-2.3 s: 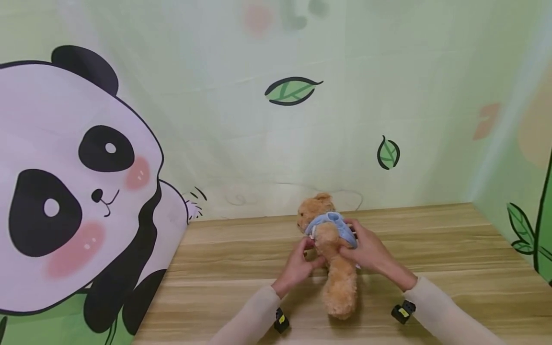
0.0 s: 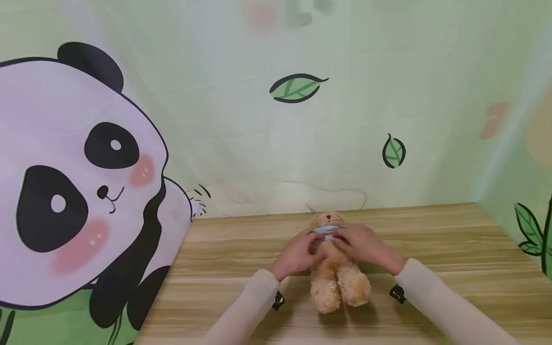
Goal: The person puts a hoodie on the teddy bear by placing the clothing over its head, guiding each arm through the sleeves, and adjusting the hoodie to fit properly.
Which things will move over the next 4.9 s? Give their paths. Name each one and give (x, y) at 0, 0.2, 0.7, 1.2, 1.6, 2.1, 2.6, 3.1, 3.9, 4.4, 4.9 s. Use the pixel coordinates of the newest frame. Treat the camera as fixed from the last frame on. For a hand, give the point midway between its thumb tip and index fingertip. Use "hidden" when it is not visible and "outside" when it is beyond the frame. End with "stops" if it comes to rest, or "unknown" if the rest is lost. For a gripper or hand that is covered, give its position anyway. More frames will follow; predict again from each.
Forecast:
light blue toy hoodie: (327, 232) (329, 233) (328, 234) (329, 237) (330, 240) stops
right hand: (326, 234) (333, 234) (330, 236) (332, 242) (333, 245) (342, 238) (339, 246) (337, 251) (336, 246) (336, 240) (338, 242)

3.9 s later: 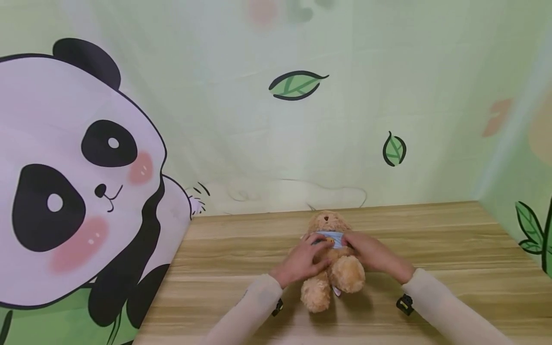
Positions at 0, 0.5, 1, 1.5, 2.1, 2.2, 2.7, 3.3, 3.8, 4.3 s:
light blue toy hoodie: (331, 240) (332, 240) (332, 239) (337, 239) (336, 240) (336, 240) (338, 241) (343, 242) stops
left hand: (326, 245) (326, 245) (326, 245) (329, 243) (329, 246) (330, 246) (330, 246) (336, 242) stops
right hand: (336, 244) (336, 239) (338, 240) (342, 239) (340, 239) (341, 240) (341, 245) (356, 239) (350, 232) (348, 231)

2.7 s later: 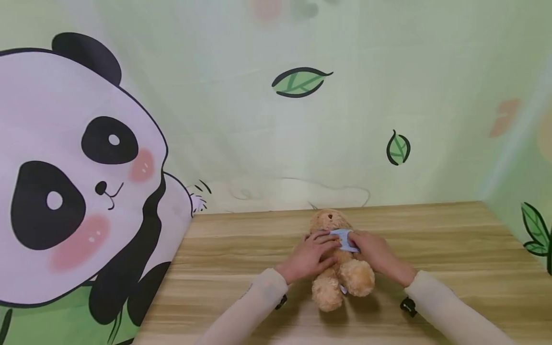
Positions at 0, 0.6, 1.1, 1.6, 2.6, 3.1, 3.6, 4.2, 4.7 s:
light blue toy hoodie: (340, 241) (346, 242) (345, 241) (345, 241) (345, 242) (344, 243) (344, 244) (341, 244) (325, 241)
left hand: (332, 245) (338, 241) (339, 241) (339, 240) (337, 242) (338, 242) (340, 243) (334, 241) (301, 237)
right hand: (343, 244) (358, 239) (352, 232) (351, 231) (356, 235) (351, 233) (349, 233) (350, 231) (329, 244)

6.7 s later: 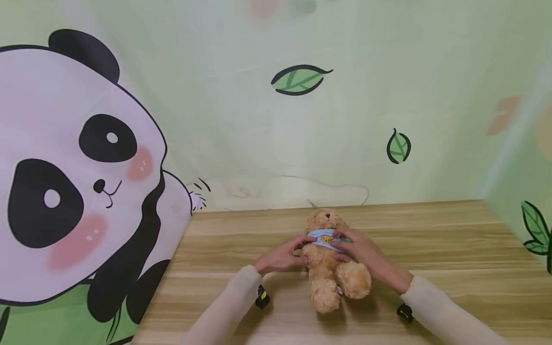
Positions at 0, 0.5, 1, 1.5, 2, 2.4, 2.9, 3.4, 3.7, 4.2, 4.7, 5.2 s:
left hand: (308, 244) (308, 248) (306, 247) (308, 245) (307, 246) (305, 247) (308, 248) (306, 241) (307, 244) (304, 242) (289, 239) (297, 238)

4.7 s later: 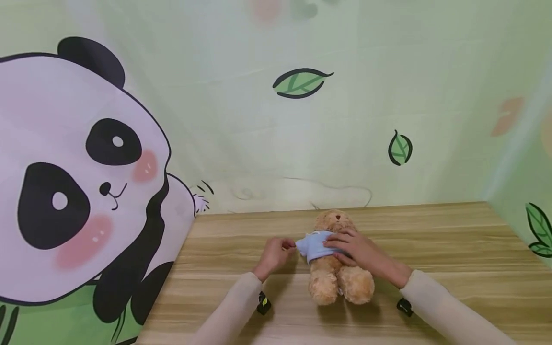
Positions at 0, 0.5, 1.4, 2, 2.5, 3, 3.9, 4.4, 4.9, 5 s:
light blue toy hoodie: (322, 245) (324, 245) (322, 246) (321, 247) (324, 247) (323, 246) (324, 247) (326, 246) (334, 246) (336, 247)
left hand: (291, 241) (299, 239) (298, 240) (297, 242) (302, 238) (300, 241) (301, 240) (297, 243) (301, 238) (300, 238)
right hand: (322, 243) (321, 243) (319, 248) (318, 246) (318, 244) (318, 245) (317, 243) (320, 243) (336, 237) (346, 235)

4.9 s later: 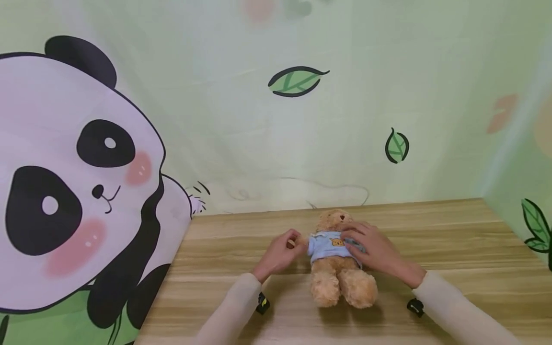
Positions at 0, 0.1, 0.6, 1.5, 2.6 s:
left hand: (299, 238) (298, 238) (296, 240) (311, 247) unknown
right hand: (334, 236) (344, 234) (359, 242) (338, 244) unknown

